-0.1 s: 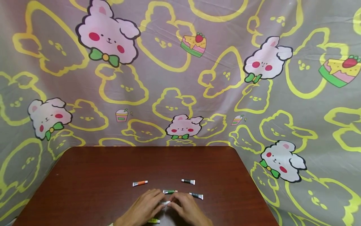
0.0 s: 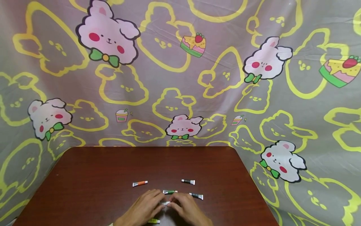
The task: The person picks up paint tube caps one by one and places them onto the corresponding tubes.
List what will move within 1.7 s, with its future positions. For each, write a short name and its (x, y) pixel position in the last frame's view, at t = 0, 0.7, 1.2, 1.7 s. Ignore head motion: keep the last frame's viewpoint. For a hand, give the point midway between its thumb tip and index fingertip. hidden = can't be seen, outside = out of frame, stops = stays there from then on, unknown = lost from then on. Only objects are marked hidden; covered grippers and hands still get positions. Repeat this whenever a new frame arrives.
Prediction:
paint tube with white cap: (165, 203) (158, 202) (148, 202) (144, 203)
left hand: (166, 205) (158, 203) (147, 201) (142, 203)
right hand: (168, 205) (173, 201) (182, 198) (189, 196)

